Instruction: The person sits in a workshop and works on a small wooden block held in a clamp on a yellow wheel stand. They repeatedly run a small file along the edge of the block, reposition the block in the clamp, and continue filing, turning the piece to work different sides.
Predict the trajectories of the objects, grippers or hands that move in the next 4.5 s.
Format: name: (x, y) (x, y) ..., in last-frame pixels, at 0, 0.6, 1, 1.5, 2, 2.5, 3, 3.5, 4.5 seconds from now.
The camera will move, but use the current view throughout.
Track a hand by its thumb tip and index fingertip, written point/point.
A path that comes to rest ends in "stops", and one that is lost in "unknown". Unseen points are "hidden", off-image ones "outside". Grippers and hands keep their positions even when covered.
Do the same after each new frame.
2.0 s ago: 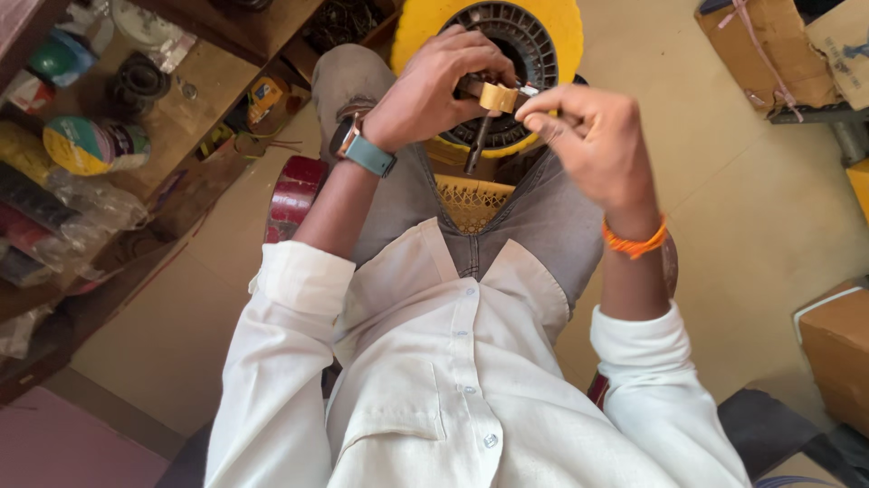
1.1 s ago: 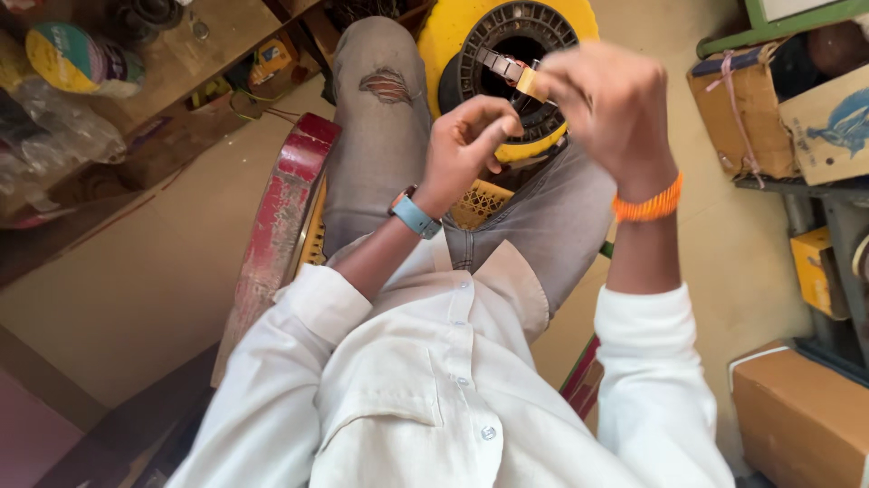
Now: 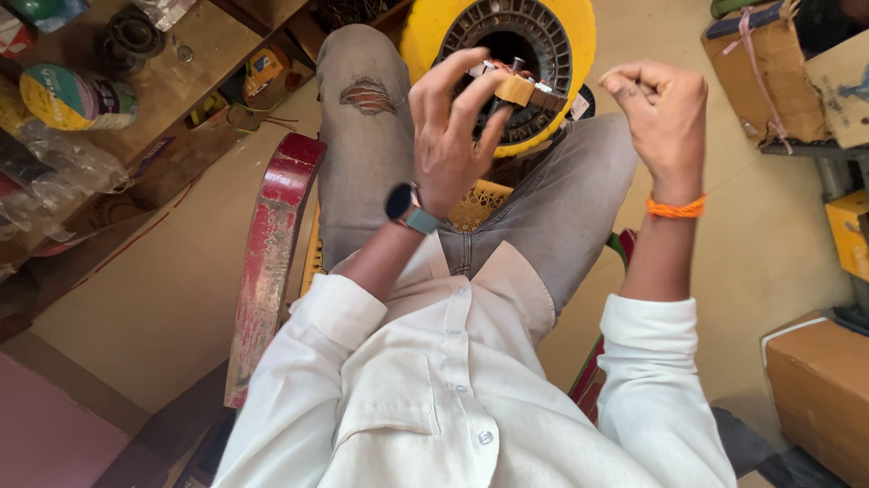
metal motor stator with wooden block: (515, 89) (521, 91) (524, 99) (524, 99) (526, 95) (538, 106) (515, 113) (519, 97) (527, 92)
thin copper wire: (597, 81) (535, 124) (507, 157) (536, 91) (550, 67) (577, 98) (503, 154) (505, 189) (558, 72)
left hand: (509, 106)/(500, 67) (510, 92)/(558, 18) (508, 122)/(560, 101) (507, 124)/(509, 118) (508, 105)/(501, 100) (529, 122)/(542, 78) (500, 122)/(553, 54) (508, 182)/(523, 156) (512, 102)/(499, 105)
right hand: (616, 82)/(611, 79) (554, 127)/(546, 125) (527, 180)/(512, 157) (537, 95)/(549, 95) (555, 63)/(560, 64) (591, 98)/(586, 95) (512, 155)/(512, 151) (512, 193)/(520, 184) (565, 67)/(569, 68)

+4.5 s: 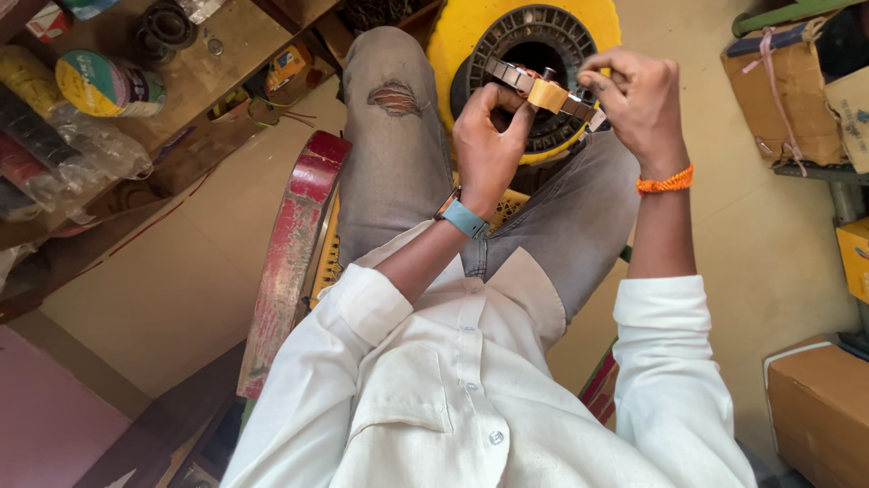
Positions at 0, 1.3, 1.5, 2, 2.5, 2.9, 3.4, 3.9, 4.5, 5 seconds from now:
thin copper wire: (580, 76) (520, 197) (551, 96) (564, 67) (595, 58) (607, 104) (514, 143) (539, 140) (571, 61) (605, 68)
left hand: (530, 104)/(517, 106) (511, 189)/(533, 171) (523, 134)/(529, 118) (523, 117)/(524, 113) (520, 96)/(498, 79) (523, 99)/(585, 25) (521, 99)/(574, 59) (533, 146)/(535, 88) (533, 96)/(526, 46) (521, 101)/(560, 59)
right hand: (586, 72)/(591, 73) (529, 203)/(533, 203) (554, 96)/(570, 101) (571, 67)/(575, 67) (599, 58)/(608, 59) (620, 99)/(617, 104) (518, 150)/(516, 141) (548, 137)/(555, 139) (573, 61)/(582, 59) (606, 61)/(616, 68)

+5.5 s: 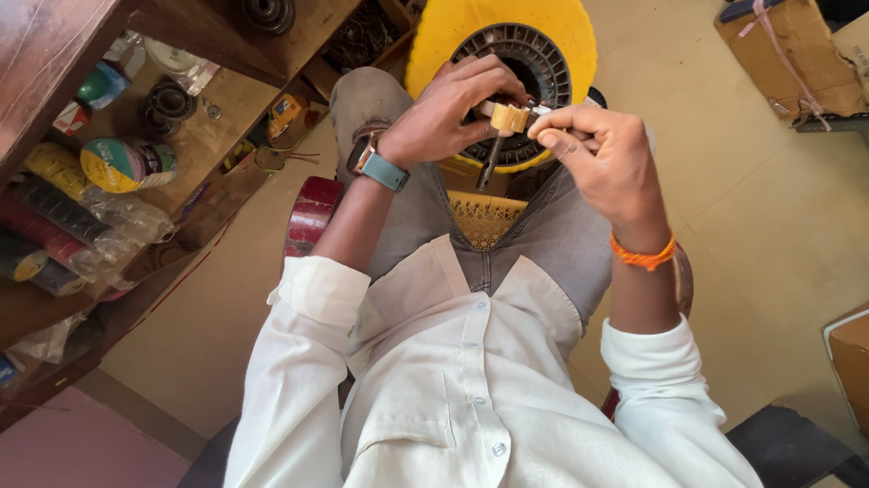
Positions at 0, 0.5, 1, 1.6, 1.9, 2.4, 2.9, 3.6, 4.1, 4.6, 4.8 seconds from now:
metal motor stator with wooden block: (508, 118) (517, 110) (507, 93) (525, 97) (513, 109) (509, 107) (512, 108) (519, 105) (511, 97) (522, 94) (520, 98)
thin copper wire: (531, 133) (508, 166) (504, 111) (563, 77) (574, 85) (568, 93) (585, 99) (515, 162) (519, 123) (530, 68) (570, 47)
left hand: (495, 128)/(519, 97) (491, 119)/(504, 73) (504, 161)/(509, 147) (516, 104)/(505, 108) (502, 119)/(478, 132) (503, 120)/(473, 117) (513, 113)/(542, 35) (496, 101)/(537, 64) (505, 157)/(497, 151) (505, 112)/(508, 108) (506, 112)/(503, 109)
right hand: (544, 133)/(541, 133) (519, 175)/(511, 168) (509, 112)/(521, 108) (572, 75)/(575, 75) (581, 83)/(583, 85) (576, 91)/(573, 96) (606, 101)/(595, 105) (528, 169)/(517, 160) (525, 124)/(537, 125) (541, 63)/(539, 60) (574, 48)/(573, 43)

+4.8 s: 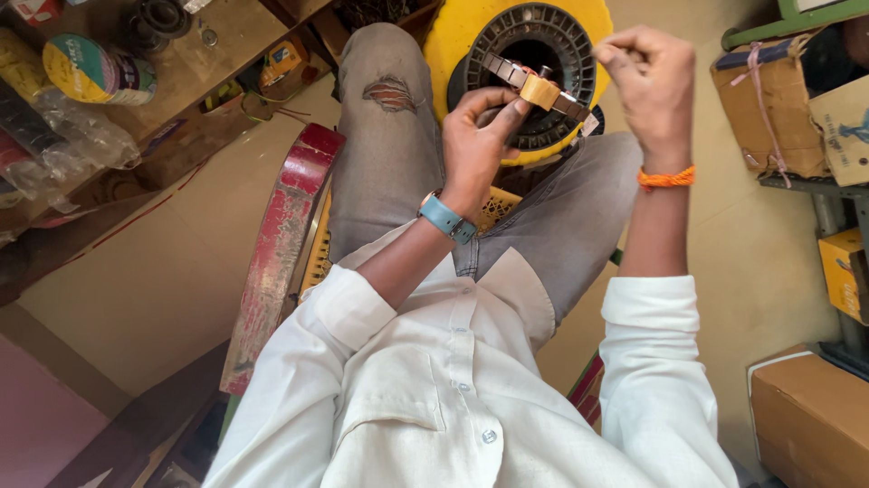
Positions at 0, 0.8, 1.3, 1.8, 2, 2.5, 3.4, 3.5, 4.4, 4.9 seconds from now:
thin copper wire: (593, 53) (606, 102) (513, 148) (553, 86) (545, 44) (585, 73) (573, 136) (553, 142) (549, 61) (571, 71)
left hand: (522, 104)/(518, 101) (522, 110)/(577, 15) (521, 97)/(585, 55) (513, 126)/(515, 118) (509, 105)/(515, 102) (522, 104)/(512, 100) (519, 105)/(581, 42) (530, 102)/(585, 42) (502, 116)/(510, 111) (522, 100)/(520, 97)
right hand: (598, 55)/(597, 50) (629, 104)/(616, 109) (517, 149)/(514, 145) (563, 90)/(568, 92) (549, 41)/(562, 38) (583, 67)/(593, 72) (583, 139)/(580, 141) (561, 145)/(558, 143) (562, 57)/(569, 67) (572, 67)/(578, 75)

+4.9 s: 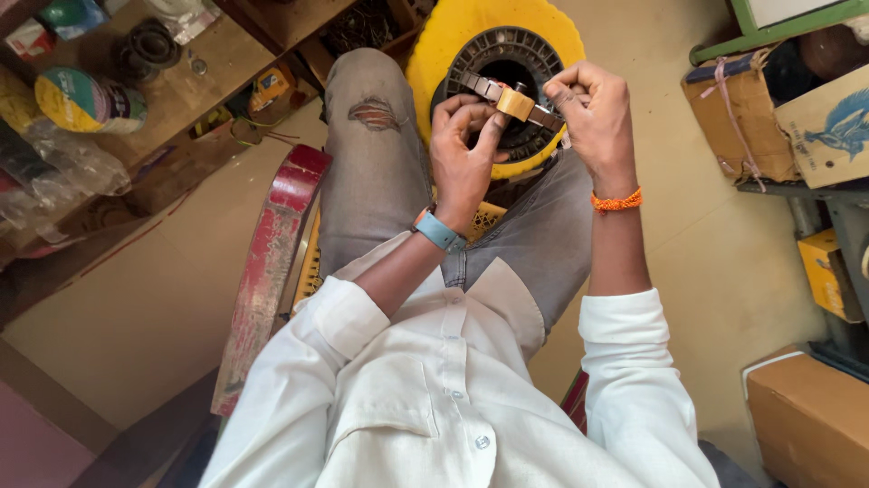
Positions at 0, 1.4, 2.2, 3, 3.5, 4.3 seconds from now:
thin copper wire: (546, 89) (503, 171) (515, 91) (575, 92) (534, 134) (508, 204)
left hand: (501, 118)/(499, 115) (507, 118)/(554, 54) (493, 134)/(471, 69) (508, 115)/(517, 79) (515, 137)/(525, 100) (513, 184)/(510, 173)
right hand: (547, 86)/(553, 93) (510, 173)/(511, 169) (513, 93)/(528, 94) (577, 90)/(580, 90) (548, 134)/(547, 135) (509, 200)/(526, 197)

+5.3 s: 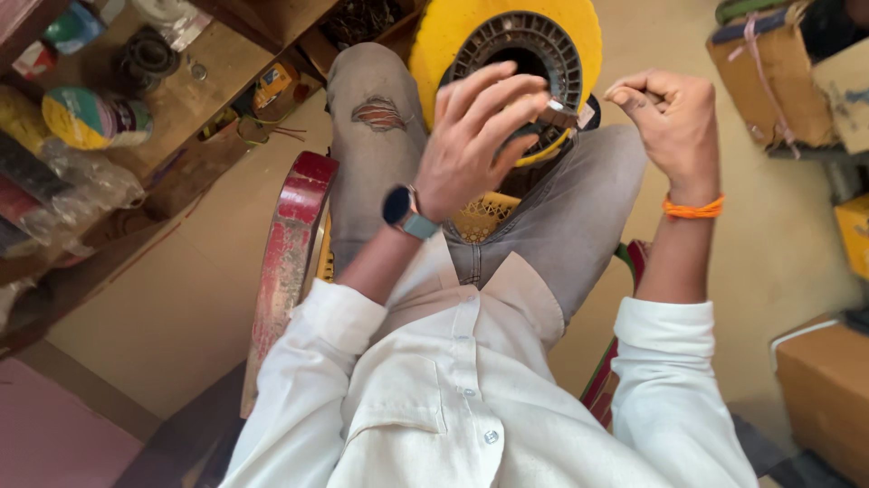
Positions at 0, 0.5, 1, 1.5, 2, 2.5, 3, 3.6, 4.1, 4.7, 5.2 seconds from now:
metal motor stator with wooden block: (532, 107) (517, 109) (528, 103) (513, 89) (525, 92) (518, 98) (515, 103) (525, 101) (532, 98) (525, 91) (525, 91)
thin copper wire: (604, 95) (531, 141) (517, 155) (518, 91) (549, 71) (546, 83) (542, 87) (591, 95) (519, 150) (523, 89) (563, 68)
left hand: (521, 143)/(530, 104) (514, 119)/(551, 56) (511, 103)/(561, 73) (501, 135)/(474, 76) (509, 107)/(484, 67) (506, 112)/(476, 70) (496, 111)/(473, 72) (513, 108)/(533, 77) (515, 99)/(546, 60) (509, 122)/(511, 111) (496, 107)/(480, 116)
right hand: (615, 94)/(614, 94) (544, 141)/(541, 137) (529, 167)/(518, 153) (531, 94)/(531, 94) (557, 69)/(559, 70) (549, 77)/(555, 83) (547, 82)/(547, 86) (622, 93)/(608, 101) (528, 155)/(518, 146) (525, 89)/(541, 89) (566, 67)/(571, 67)

